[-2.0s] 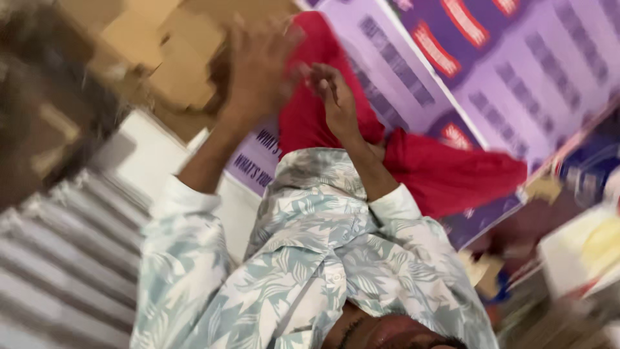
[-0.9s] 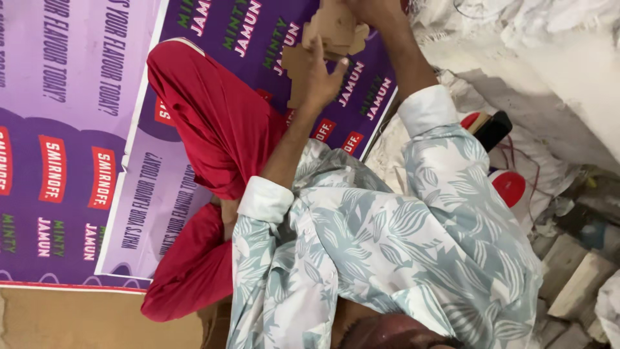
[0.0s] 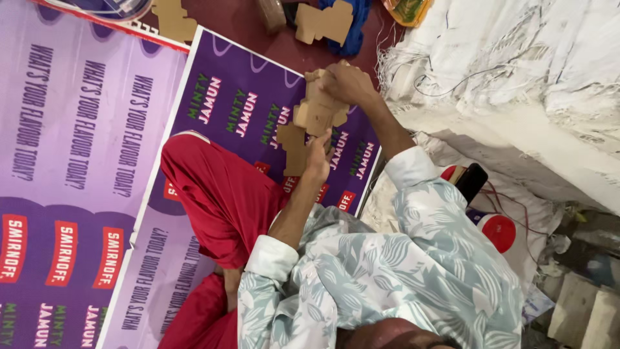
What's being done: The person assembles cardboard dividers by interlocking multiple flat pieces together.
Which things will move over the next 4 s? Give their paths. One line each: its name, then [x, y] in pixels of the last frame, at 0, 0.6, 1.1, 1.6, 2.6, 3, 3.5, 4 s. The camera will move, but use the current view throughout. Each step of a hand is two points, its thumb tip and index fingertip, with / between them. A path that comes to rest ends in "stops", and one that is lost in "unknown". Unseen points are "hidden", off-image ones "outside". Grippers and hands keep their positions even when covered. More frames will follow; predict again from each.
stack of flat cardboard cutouts: [320, 109] [317, 117] [311, 123] [218, 236] [135, 272] [127, 275] [157, 258] [156, 262]
left hand: [329, 131]/[327, 124] [327, 133]/[329, 131] [302, 134]/[309, 135] [174, 224]/[189, 205] [145, 272]/[102, 294] [132, 274]/[98, 295] [129, 253]/[108, 253] [127, 256]/[108, 259]
right hand: [322, 84]/[330, 79] [320, 95]/[328, 81] [323, 105]/[324, 85] [198, 223]/[174, 225] [147, 253]/[112, 249] [147, 248]/[119, 241] [153, 241]/[143, 232] [131, 246]/[113, 251]

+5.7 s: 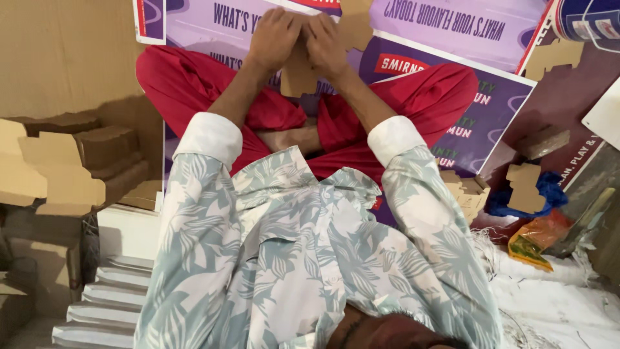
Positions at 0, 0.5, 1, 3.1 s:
left hand: [300, 33]/[303, 18] [294, 43]/[293, 5] [293, 22]/[304, 9] [292, 41]/[294, 4]

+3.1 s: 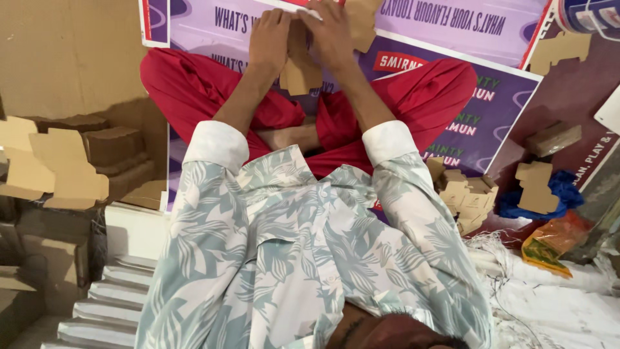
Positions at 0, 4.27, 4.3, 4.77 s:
left hand: [292, 43]/[293, 7] [295, 52]/[279, 4] [292, 48]/outside [281, 41]/outside

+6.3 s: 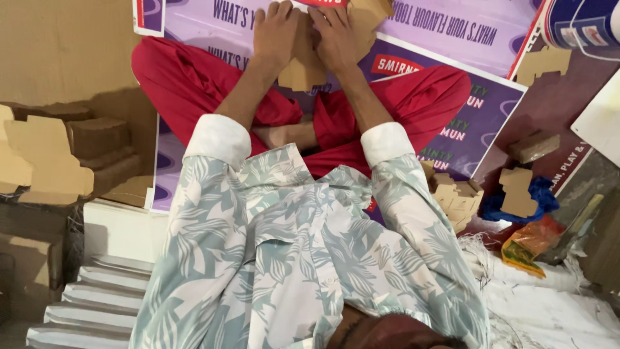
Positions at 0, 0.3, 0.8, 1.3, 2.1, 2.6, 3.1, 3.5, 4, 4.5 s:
flat brown cardboard cutout: hidden hidden hidden hidden [345, 29] [360, 26] hidden hidden hidden hidden
left hand: [293, 28]/[297, 4] [290, 36]/[300, 5] [292, 43]/[301, 25] [293, 31]/outside [290, 44]/outside [289, 36]/[299, 13] [295, 28]/outside [290, 39]/outside [292, 47]/[300, 19] [291, 30]/[300, 0]
right hand: [313, 28]/[305, 2] [314, 28]/[307, 9] [309, 42]/[305, 22] [318, 19]/outside outside [305, 27]/[301, 12] outside [307, 23]/[301, 2] [304, 43]/[298, 22] [329, 14]/outside

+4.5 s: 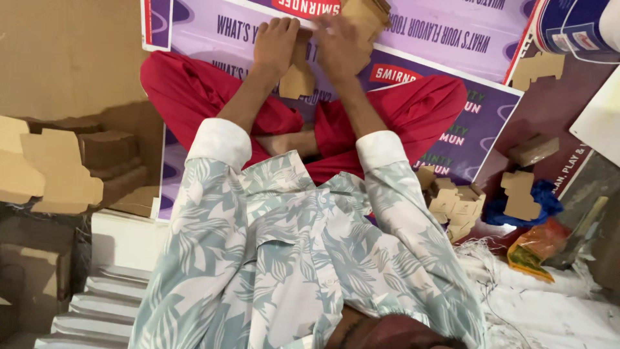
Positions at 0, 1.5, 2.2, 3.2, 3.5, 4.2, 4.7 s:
flat brown cardboard cutout: hidden hidden hidden [343, 34] [357, 33] hidden hidden
flat brown cardboard cutout: hidden hidden hidden hidden hidden [330, 47] [357, 33]
left hand: [291, 43]/[299, 16] [291, 54]/[296, 29] [290, 50]/[298, 22] [288, 40]/[297, 21] [288, 44]/[296, 24] [289, 55]/[294, 26] [293, 45]/[301, 18]
right hand: [327, 28]/[321, 11] [303, 47]/[299, 34] [324, 33]/[318, 11] [350, 6]/outside [302, 48]/[297, 27] [344, 15]/[347, 3] [310, 38]/[301, 21]

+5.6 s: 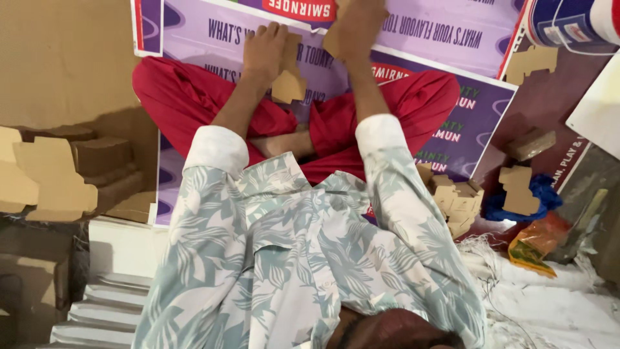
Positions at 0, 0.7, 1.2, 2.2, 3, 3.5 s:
left hand: [279, 56]/[286, 25] [282, 62]/[281, 39] [280, 52]/[283, 17] [280, 44]/[283, 12] [278, 56]/[285, 29] [282, 69]/[282, 25]
right hand: [344, 0]/outside [290, 58]/[285, 41] [311, 28]/[303, 9] outside [289, 48]/[282, 30] [325, 20]/outside

